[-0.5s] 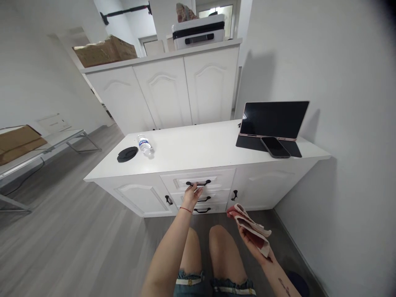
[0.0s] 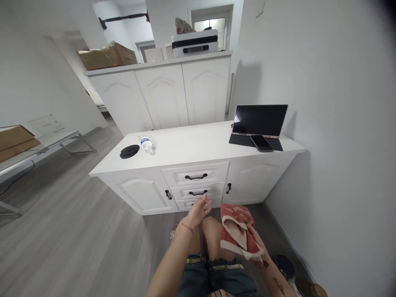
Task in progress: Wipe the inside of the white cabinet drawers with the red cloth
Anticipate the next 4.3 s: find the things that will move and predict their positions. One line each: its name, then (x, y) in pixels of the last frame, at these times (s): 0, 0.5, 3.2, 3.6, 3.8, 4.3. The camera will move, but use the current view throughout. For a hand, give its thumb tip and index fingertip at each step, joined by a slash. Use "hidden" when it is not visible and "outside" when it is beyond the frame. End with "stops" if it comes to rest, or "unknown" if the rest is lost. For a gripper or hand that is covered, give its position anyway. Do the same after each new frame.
red patterned cloth: hidden (215, 264) (219, 210) (202, 201) (194, 196) (188, 211)
white drawer with black handle: (197, 191) (197, 191) (199, 213) (200, 224) stops
left hand: (204, 196)/(205, 197) (198, 267)/(201, 255) (201, 220)/(202, 221) (201, 231)/(204, 232) stops

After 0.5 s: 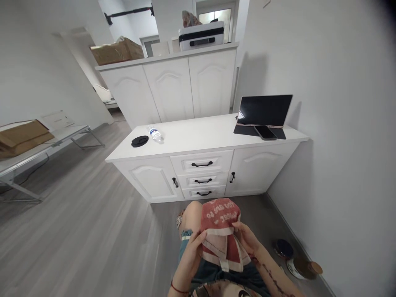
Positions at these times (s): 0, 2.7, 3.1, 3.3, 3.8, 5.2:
red patterned cloth: (221, 231) (223, 194) (208, 187) (199, 183) (194, 197) (212, 186)
white drawer with black handle: (203, 179) (204, 199) (205, 208) stops
left hand: (206, 232)/(209, 224) (206, 205)/(207, 205) (206, 214)/(209, 215) stops
right hand: (231, 224)/(224, 222) (226, 184)/(224, 182) unknown

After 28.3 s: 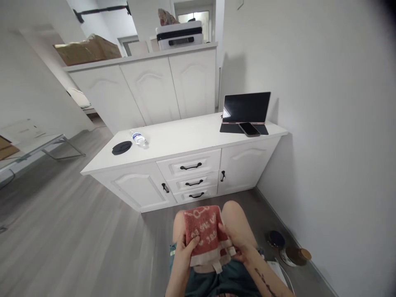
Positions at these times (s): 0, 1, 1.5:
red patterned cloth: (205, 236) (214, 237) hidden
right hand: (215, 223)/(213, 232) (222, 233)/(212, 234) unknown

